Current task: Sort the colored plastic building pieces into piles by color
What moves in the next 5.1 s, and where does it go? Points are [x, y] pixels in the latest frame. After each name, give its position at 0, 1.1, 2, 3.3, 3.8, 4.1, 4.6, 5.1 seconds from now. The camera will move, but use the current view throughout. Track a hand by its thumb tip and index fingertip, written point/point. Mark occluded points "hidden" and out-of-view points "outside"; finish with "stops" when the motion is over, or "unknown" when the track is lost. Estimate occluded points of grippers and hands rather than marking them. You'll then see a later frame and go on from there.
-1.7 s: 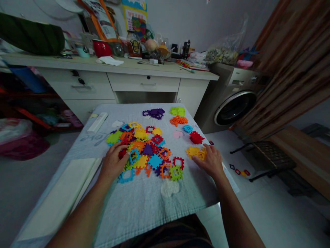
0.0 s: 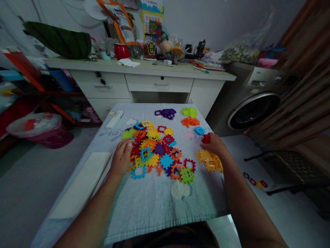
red plastic tile stack: [206, 139] hidden hidden [224, 147] stops
red square frame piece: [190, 165] [190, 165] [185, 161] [202, 142] [202, 142] [202, 142] [202, 142] hidden
red window tile: [168, 140] [168, 140] [168, 140] [168, 140] [168, 140] [168, 139] [174, 136] [203, 140]
left hand: [130, 144]/[134, 142] [139, 150]/[137, 144] [145, 156]/[141, 146] stops
right hand: [201, 144]/[207, 136] [193, 154]/[191, 145] [188, 160]/[186, 161] [198, 159]/[199, 149] [189, 147]/[188, 141] [169, 140]/[171, 136] [178, 137]/[178, 135] [208, 141]/[208, 139]

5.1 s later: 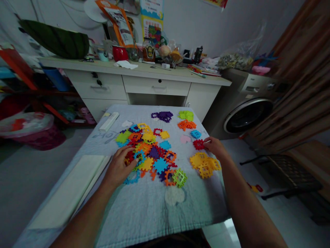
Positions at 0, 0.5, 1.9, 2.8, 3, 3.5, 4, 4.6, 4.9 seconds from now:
bunch of yellow plastic pieces: [205, 164] [205, 164] [197, 162] [198, 161] [199, 161] [199, 161] [199, 161] [191, 157] [197, 163]
small yellow plastic piece: hidden hidden hidden [214, 161] [217, 157] [217, 148] [216, 151] hidden hidden
right hand: [204, 144]/[204, 143] [197, 147]/[200, 141] [199, 172]/[204, 155] [209, 162]/[209, 158] [211, 157]/[211, 155] [213, 147]/[214, 145] [215, 153]/[211, 150] [187, 162]/[186, 153] [197, 167]/[188, 159]

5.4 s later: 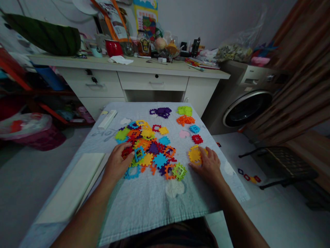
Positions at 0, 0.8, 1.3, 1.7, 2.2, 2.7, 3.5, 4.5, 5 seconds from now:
solid light blue tile: [160, 161] [160, 161] [160, 161] [160, 161] [159, 160] [172, 145] [195, 129] stops
orange frame piece: [170, 152] [170, 152] [170, 152] [170, 152] [170, 152] [170, 152] [170, 152] [167, 151] [167, 144]
right hand: [191, 162]/[199, 149] [193, 162]/[193, 147] [193, 159]/[189, 151] [180, 164]/[174, 155] [159, 168]/[160, 153] [172, 152]/[173, 141] [193, 129]/[196, 125] [166, 156]/[165, 149] [169, 144]/[169, 142]

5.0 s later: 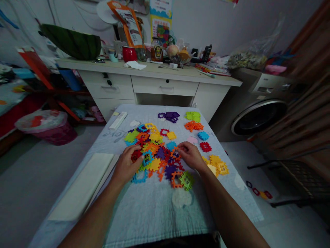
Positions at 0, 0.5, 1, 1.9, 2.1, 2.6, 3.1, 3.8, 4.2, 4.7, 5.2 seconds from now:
orange frame piece: [176, 149] [189, 144] [209, 141] [196, 124] [196, 124] [197, 125] [197, 125] hidden hidden hidden hidden
yellow plastic tile: [171, 136] [171, 136] [171, 136] [171, 136] [171, 136] [171, 135] [173, 135] [216, 159] [214, 157] [216, 165] [216, 165]
lime green window tile: [187, 180] [187, 180] [187, 180] [187, 180] [187, 180] [187, 180] [187, 180] [187, 180] [187, 180] [185, 179] [173, 159]
left hand: [142, 156]/[142, 149] [142, 156]/[142, 149] [143, 155]/[142, 149] [142, 155]/[141, 150] [141, 154]/[140, 149] [145, 159]/[143, 149] [144, 157]/[143, 149] [143, 156]/[142, 149] [145, 161]/[140, 147] [146, 181]/[145, 149] [152, 172]/[148, 148]
right hand: [178, 151]/[177, 148] [192, 141]/[191, 139] [210, 142]/[207, 142] [200, 123]/[197, 123] [201, 123]/[198, 122] [175, 140]/[170, 133] [178, 134]/[175, 135] [219, 155]/[215, 156] [209, 156]/[206, 152] [183, 190]/[178, 165] [171, 166]/[168, 154]

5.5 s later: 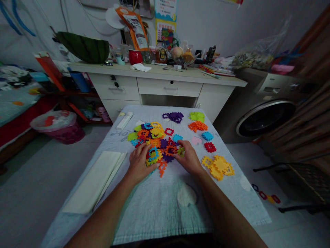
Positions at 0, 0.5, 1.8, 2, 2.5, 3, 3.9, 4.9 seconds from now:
red plastic tile: hidden hidden [176, 146] [176, 148] [177, 145] [188, 140] [211, 146] [210, 145]
lime green window tile: [180, 150] [179, 152] [179, 158] stops
left hand: [157, 162]/[152, 146] [156, 158]/[153, 144] [145, 140]/[143, 137] stops
right hand: [174, 154]/[176, 142] [173, 156]/[176, 147] [179, 151]/[176, 144] [180, 153]/[175, 145] [181, 144]/[178, 144] [191, 140]/[188, 140] [209, 139]/[214, 134] [208, 149]/[214, 140]

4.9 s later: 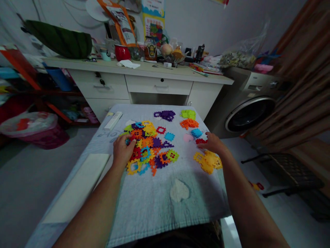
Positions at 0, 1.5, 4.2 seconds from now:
lime green window tile: [172, 156] [176, 147] [192, 112]
left hand: [134, 140]/[133, 138] [134, 140]/[132, 138] [126, 135]/[129, 135]
right hand: [199, 145]/[205, 137] [178, 153]/[177, 147] [197, 113]/[198, 115]

